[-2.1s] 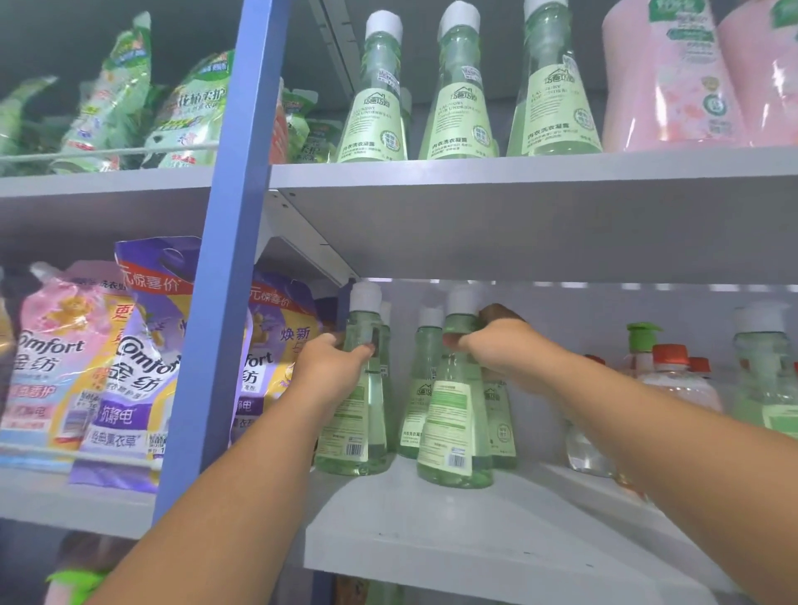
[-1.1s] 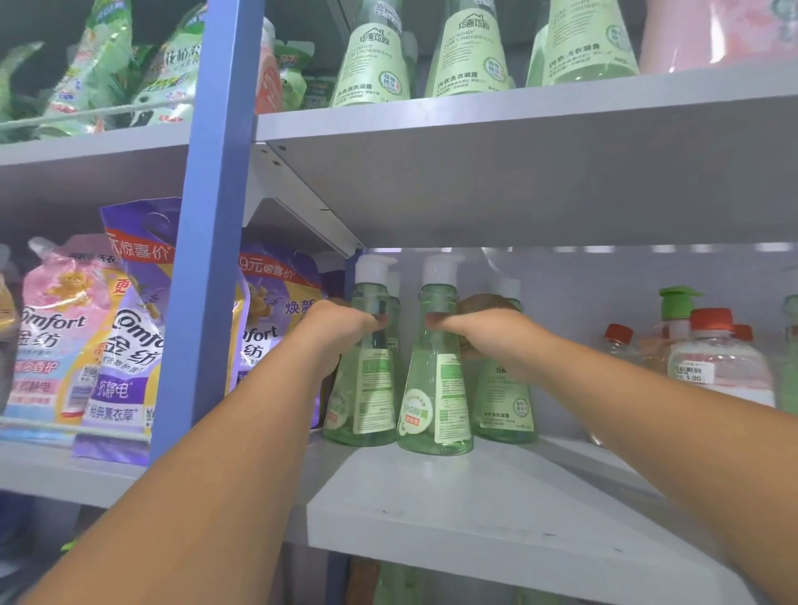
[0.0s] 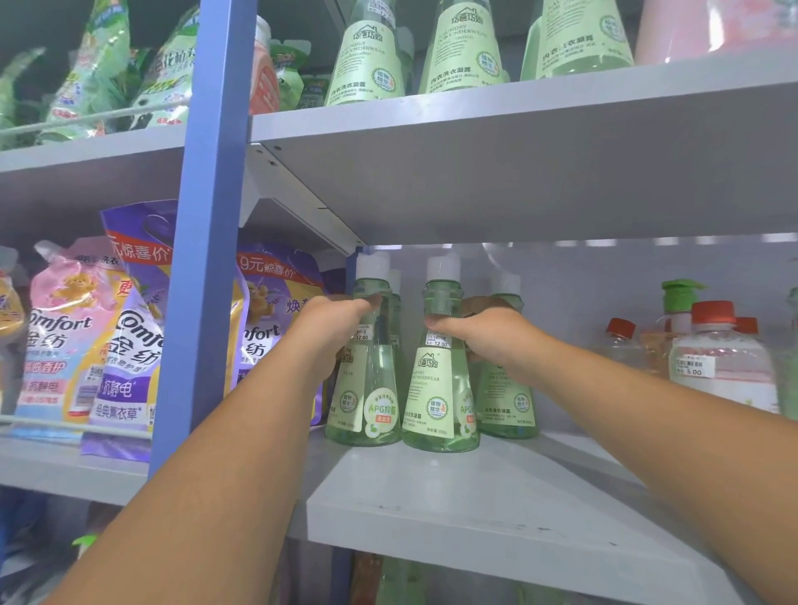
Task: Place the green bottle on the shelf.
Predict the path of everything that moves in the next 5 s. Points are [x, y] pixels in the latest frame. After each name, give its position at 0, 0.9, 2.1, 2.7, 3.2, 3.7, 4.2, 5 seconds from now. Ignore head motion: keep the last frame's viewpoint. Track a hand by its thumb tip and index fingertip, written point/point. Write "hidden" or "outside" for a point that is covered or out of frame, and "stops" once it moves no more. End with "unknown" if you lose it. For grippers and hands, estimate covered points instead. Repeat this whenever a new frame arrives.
green pump bottle: [367, 368] [365, 366] [368, 363] [380, 353] stops
green pump bottle: [790, 362] [790, 362] [790, 362] [790, 362] [790, 362] [790, 362] outside outside
left hand: [382, 291]/[347, 306] [386, 300]/[362, 301] [374, 300]/[367, 305] [465, 264]/[452, 265] outside outside outside outside
right hand: [422, 317]/[439, 330] [425, 314]/[445, 328] [424, 324]/[435, 330] [730, 273]/[721, 290] outside outside outside outside

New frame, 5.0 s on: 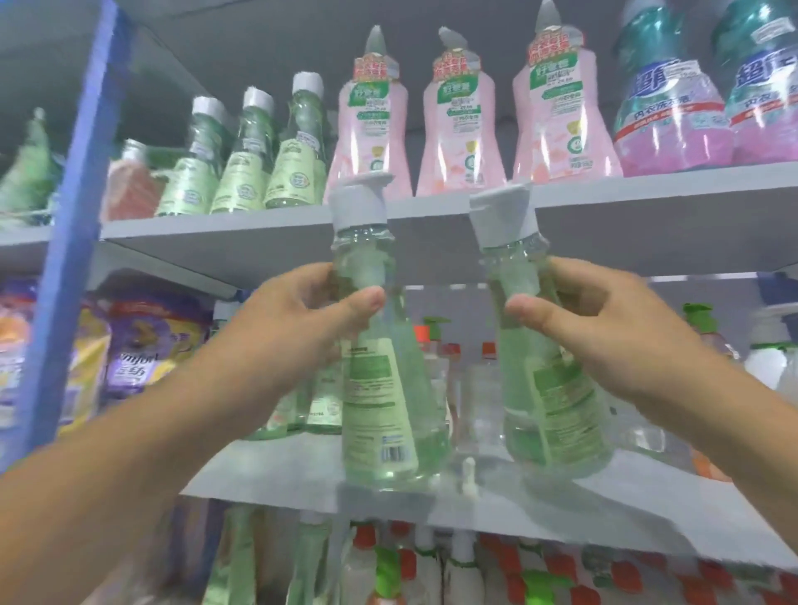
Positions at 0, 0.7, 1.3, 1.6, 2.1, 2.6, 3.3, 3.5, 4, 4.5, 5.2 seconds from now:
green pump bottle: [384, 362] [203, 386] [199, 384] [191, 383] [189, 383] [193, 385] [182, 385] [173, 383] [178, 383] [170, 382] [167, 380]
green pump bottle: [542, 355] [298, 381] [304, 382] [310, 383] [309, 383] [305, 383] [304, 384] [305, 384] [305, 383] [306, 384] [306, 368]
left hand: [388, 292]/[386, 282] [204, 334]/[205, 332] [206, 339]/[195, 338] [200, 338]/[186, 333] [190, 327]/[184, 318] [184, 325]/[186, 318] [196, 327]/[182, 331] [183, 326]/[167, 334] [193, 328]/[181, 322] [188, 327]/[162, 333] [316, 351]/[305, 339]
right hand: [505, 300]/[492, 283] [284, 330]/[291, 340] [285, 342]/[306, 353] [294, 341]/[315, 351] [293, 345]/[315, 357] [301, 345]/[312, 359] [290, 344]/[310, 352] [297, 344]/[310, 355] [295, 348]/[309, 358] [298, 348]/[309, 356] [374, 307]/[370, 314]

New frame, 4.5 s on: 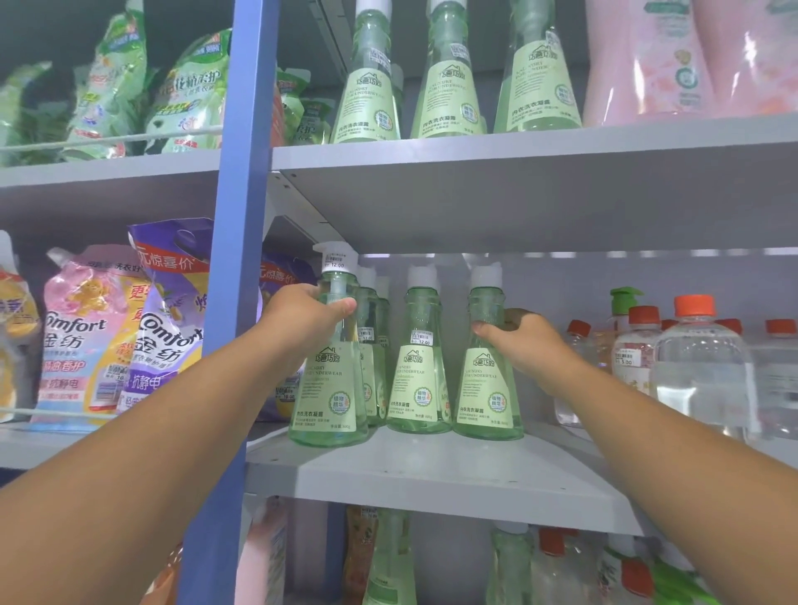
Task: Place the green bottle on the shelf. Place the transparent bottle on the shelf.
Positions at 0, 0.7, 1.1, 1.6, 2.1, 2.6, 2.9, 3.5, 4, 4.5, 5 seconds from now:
green pump bottle: [487, 364] [511, 345] stops
clear bottle with orange cap: [702, 374] [702, 374] [708, 392] [585, 387] [591, 382] [606, 386] stops
clear bottle with red cap: [637, 358] [637, 358] [637, 358] [692, 383] outside stops
orange soap bottle with green pump: [611, 339] [611, 339] [611, 339] [611, 339] [611, 339] [619, 380] [615, 382] [359, 377] [339, 363] stops
orange soap bottle with green pump: hidden outside outside outside outside outside outside [585, 384] [536, 350] stops
left hand: [352, 293]/[331, 300] [620, 324]/[579, 307] [736, 373]/[673, 326] [602, 371]/[521, 314] [589, 365]/[537, 333] [674, 347]/[618, 333] [686, 342]/[657, 313] [439, 336]/[381, 290] [708, 311]/[678, 293] [578, 341]/[555, 320] [577, 328]/[582, 335]
right hand: [473, 321]/[485, 332] [699, 266]/[694, 275] [705, 344]/[705, 344] [723, 375]/[710, 361] outside outside outside [579, 340]/[569, 320] [789, 278]/[794, 265] outside [621, 319]/[648, 328]

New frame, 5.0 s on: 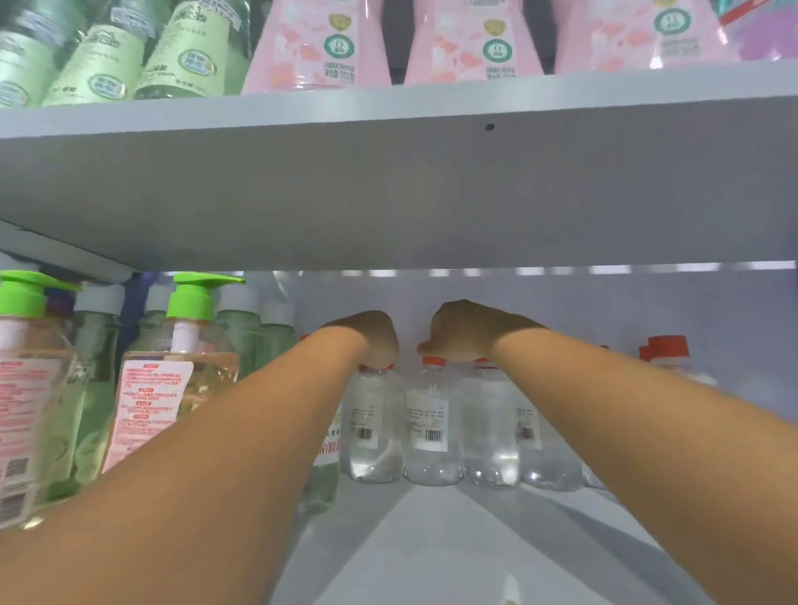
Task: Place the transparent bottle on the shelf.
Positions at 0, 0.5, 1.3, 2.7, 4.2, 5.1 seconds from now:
clear bottle with red cap: [373, 422] [376, 423] [376, 423] [376, 423] [423, 384] [423, 384]
left hand: [373, 359]/[379, 367] [382, 357]/[377, 366] [377, 364]/[373, 369] [387, 359]/[371, 365] [495, 355]/[475, 367] [494, 357]/[477, 366]
right hand: [425, 347]/[448, 358] [430, 354]/[435, 366] [416, 358]/[445, 367] [422, 355]/[453, 361] [529, 352]/[555, 361] [538, 354]/[558, 366]

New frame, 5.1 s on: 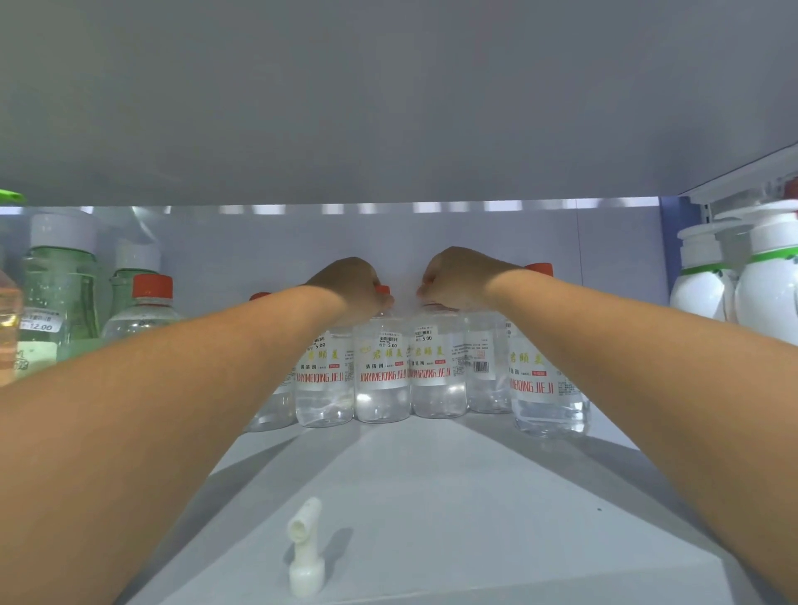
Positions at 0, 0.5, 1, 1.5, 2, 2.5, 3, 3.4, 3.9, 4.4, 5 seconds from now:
clear bottle with red cap: [546, 364] [546, 364] [484, 361] [330, 366] [358, 305] [358, 305] [358, 305] [358, 305] [358, 305] [358, 305] [309, 372]
clear bottle with red cap: [486, 358] [486, 358] [486, 358] [486, 358] [495, 354] [495, 353] [496, 351] [495, 352] [493, 352] [489, 329] [489, 329]
clear bottle with red cap: [518, 286] [518, 286] [518, 286] [557, 345] [550, 351] [548, 349] [549, 348] [543, 348] [546, 348] [543, 333] [543, 333]
left hand: [388, 296]/[373, 307] [387, 296]/[376, 299] [513, 326]/[463, 263] [382, 290]/[347, 251] [496, 292]/[479, 303] [497, 291]/[481, 300] [491, 289]/[476, 294] [481, 289]/[479, 295] [488, 292]/[478, 296] [501, 262]/[466, 259] [98, 259]/[83, 250]
right hand: [431, 290]/[447, 301] [421, 247]/[436, 256] [460, 303]/[470, 298] [549, 278]/[569, 283] [527, 291]/[550, 291] [530, 294]/[549, 296] [537, 293]/[548, 297] [542, 290]/[536, 296] [531, 289]/[533, 293] [507, 246]/[519, 226] [263, 300]/[312, 258]

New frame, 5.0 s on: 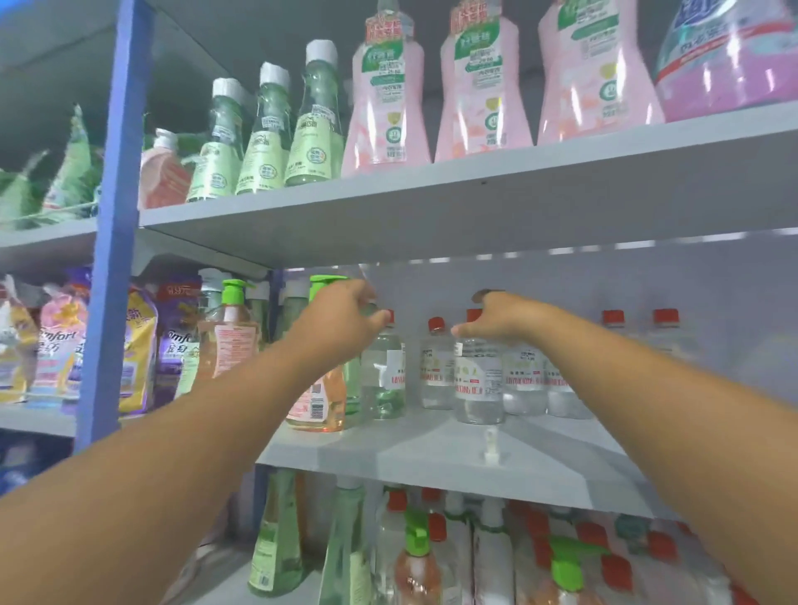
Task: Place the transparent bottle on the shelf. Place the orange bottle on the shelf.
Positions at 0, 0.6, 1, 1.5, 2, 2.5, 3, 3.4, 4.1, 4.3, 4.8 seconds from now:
clear bottle with orange cap: [384, 371] [407, 371] [435, 369] [433, 368] stops
orange soap bottle with green pump: [229, 346] [229, 346] [229, 346] [229, 346] [229, 346] [229, 346] [229, 362] [121, 480] [214, 588] [230, 586] [283, 582]
orange soap bottle with green pump: [319, 374] [319, 374] [319, 374] [319, 374] [319, 374] [319, 374] [317, 365] [242, 368] outside outside [370, 598]
left hand: [384, 310]/[372, 304] [423, 343]/[408, 315] [442, 344]/[438, 303] [437, 345]/[430, 330] [436, 346]/[430, 336] [362, 342]/[361, 328] [235, 371]/[224, 356] [83, 529]/[110, 474] outside/[205, 574] outside/[225, 577] outside/[273, 592]
right hand: [451, 328]/[475, 299] [463, 332]/[475, 303] [490, 333]/[486, 302] [463, 339]/[488, 332] [469, 345]/[492, 338] [443, 308]/[463, 300] [281, 373]/[338, 359] [207, 384]/[277, 372] outside/[289, 585] outside/[344, 582] outside/[365, 589]

